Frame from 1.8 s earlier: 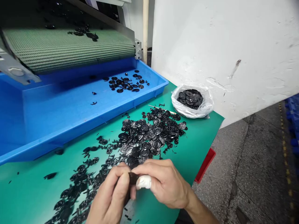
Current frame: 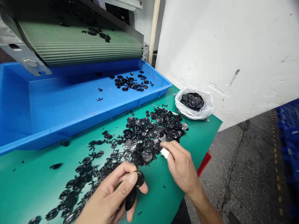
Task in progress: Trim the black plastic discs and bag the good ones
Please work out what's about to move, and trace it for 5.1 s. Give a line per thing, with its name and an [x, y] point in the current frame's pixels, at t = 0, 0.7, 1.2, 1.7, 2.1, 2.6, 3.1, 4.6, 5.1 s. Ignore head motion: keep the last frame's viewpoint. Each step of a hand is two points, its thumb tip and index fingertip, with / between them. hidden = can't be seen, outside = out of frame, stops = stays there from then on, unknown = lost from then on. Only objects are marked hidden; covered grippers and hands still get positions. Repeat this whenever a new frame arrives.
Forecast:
handful of black plastic discs: [131, 194] [132, 206] [121, 203] [110, 200] [112, 208] [120, 207] [126, 207] [114, 200] [106, 200]
black plastic disc: hidden [145, 178] [143, 202] [124, 185] hidden hidden hidden hidden hidden
black plastic disc: hidden hidden hidden hidden [150, 158] [146, 171] [142, 187] hidden hidden
black plastic disc: hidden hidden hidden hidden hidden hidden hidden [128, 183] [114, 187]
left hand: [143, 172]/[144, 181] [145, 172]/[141, 196] [142, 206]/outside [129, 172]/[131, 187] [132, 175]/[132, 190] [138, 173]/[136, 186] [143, 181]/[141, 202] [131, 180]/[127, 203] [117, 166]/[121, 179]
right hand: [166, 153]/[156, 149] [156, 179]/[141, 176] [144, 211]/[141, 209] [158, 160]/[147, 161] [156, 159]/[147, 155] [155, 174]/[139, 164] [153, 178]/[141, 177] [147, 165]/[136, 164] [155, 156]/[140, 147]

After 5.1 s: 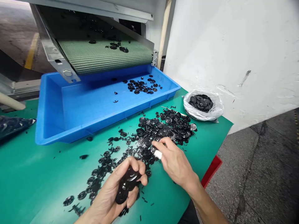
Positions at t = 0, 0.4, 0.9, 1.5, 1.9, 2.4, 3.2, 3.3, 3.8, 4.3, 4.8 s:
handful of black plastic discs: [127, 184] [135, 187] [135, 188] [134, 190] [130, 188] [131, 187] hidden hidden hidden [204, 104] hidden
black plastic disc: hidden [160, 147] [152, 163] [152, 184] [140, 176] hidden hidden hidden hidden hidden hidden
left hand: [134, 157]/[138, 169] [147, 164]/[150, 171] [146, 163]/[146, 179] [151, 177]/[150, 193] [142, 166]/[144, 173] [143, 162]/[144, 170] unknown
right hand: [165, 153]/[152, 144] [164, 150]/[157, 142] [158, 163]/[149, 157] [153, 173]/[142, 176] [165, 152]/[159, 147] [166, 153]/[157, 148] [160, 186]/[154, 182] [159, 181]/[154, 180] [196, 134]/[187, 129] [199, 128]/[192, 122] [180, 167]/[175, 162]

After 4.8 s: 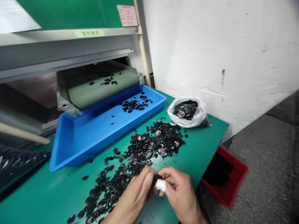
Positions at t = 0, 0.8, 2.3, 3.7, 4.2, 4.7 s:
handful of black plastic discs: hidden hidden hidden [108, 206] [114, 216] [108, 214]
black plastic disc: [156, 181] [114, 214] hidden hidden hidden hidden
black plastic disc: hidden hidden hidden [146, 178] [125, 200] [122, 201]
left hand: [155, 171]/[158, 184] [109, 202]/[119, 196] [120, 192]/[123, 197] [112, 191]/[119, 199] [122, 198]/[125, 206] unknown
right hand: [165, 182]/[159, 177] [128, 197]/[121, 201] [133, 203]/[118, 207] [151, 178]/[145, 178] [134, 203]/[123, 210] [128, 185]/[125, 193]

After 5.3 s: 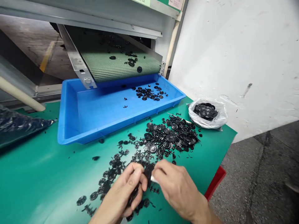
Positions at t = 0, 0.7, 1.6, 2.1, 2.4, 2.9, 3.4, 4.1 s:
handful of black plastic discs: [133, 194] [134, 184] hidden hidden [134, 184] [130, 189] hidden hidden
black plastic disc: hidden [154, 150] [149, 175] [146, 188] [139, 177] hidden hidden hidden
black plastic disc: hidden hidden hidden hidden [147, 137] [155, 149] [146, 171] [149, 175]
left hand: [145, 168]/[144, 180] [140, 166]/[144, 170] [147, 171]/[142, 186] [147, 179]/[143, 197] [138, 163]/[139, 180] [142, 165]/[144, 166] [147, 173]/[145, 182] [146, 171]/[144, 186]
right hand: [158, 173]/[155, 180] [158, 154]/[152, 153] [163, 177]/[149, 172] [152, 186]/[148, 184] [154, 141]/[147, 139] [160, 145]/[154, 145] [157, 170]/[145, 164] [163, 177]/[146, 168]

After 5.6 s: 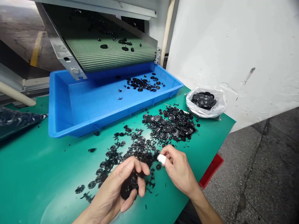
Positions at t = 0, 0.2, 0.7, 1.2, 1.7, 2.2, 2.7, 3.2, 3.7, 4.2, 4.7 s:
handful of black plastic discs: [129, 185] [132, 188] [125, 180] [117, 171] [129, 186] [130, 195] [107, 183] [126, 167] [144, 159] [147, 156] [155, 163]
black plastic disc: [158, 156] [155, 160] [146, 178] [125, 160] hidden hidden hidden hidden hidden hidden hidden
black plastic disc: hidden hidden hidden hidden [146, 165] [136, 170] [118, 167] hidden hidden hidden hidden
black plastic disc: hidden hidden hidden hidden hidden hidden [140, 141] [141, 160] [152, 151] [154, 147] hidden
black plastic disc: hidden hidden hidden hidden hidden hidden hidden hidden hidden [163, 138] [158, 157]
left hand: [139, 162]/[141, 173] [147, 167]/[145, 177] [141, 183]/[145, 193] [126, 154]/[125, 168] [138, 159]/[141, 171] [140, 168]/[137, 188] [118, 160]/[126, 159] [141, 156]/[140, 166] [154, 145]/[154, 145] [159, 138]/[159, 143] [161, 146]/[159, 164]
right hand: [164, 159]/[159, 158] [160, 159]/[153, 156] [151, 178]/[144, 184] [161, 161]/[147, 158] [159, 169]/[145, 160] [146, 174]/[138, 176] [147, 139]/[142, 139] [149, 163]/[134, 155] [169, 137]/[160, 135] [173, 141]/[166, 142] [163, 150]/[159, 155]

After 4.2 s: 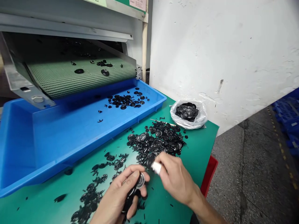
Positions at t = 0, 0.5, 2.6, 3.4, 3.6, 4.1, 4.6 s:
handful of black plastic discs: [131, 195] [142, 201] [136, 186] [134, 189] hidden hidden hidden
black plastic disc: [151, 163] [146, 190] hidden hidden hidden hidden hidden
black plastic disc: hidden hidden [180, 149] [150, 181] [151, 183] [149, 187] [149, 181]
left hand: [145, 168]/[146, 172] [148, 176]/[149, 199] [144, 170]/[143, 164] [149, 179]/[147, 189] [147, 186]/[153, 186] [144, 190]/[154, 192] [146, 185]/[150, 194]
right hand: [162, 165]/[155, 168] [151, 179]/[147, 188] [186, 156]/[176, 144] [151, 187]/[152, 178] [151, 189]/[151, 180] [159, 183]/[148, 191] [155, 184]/[147, 187]

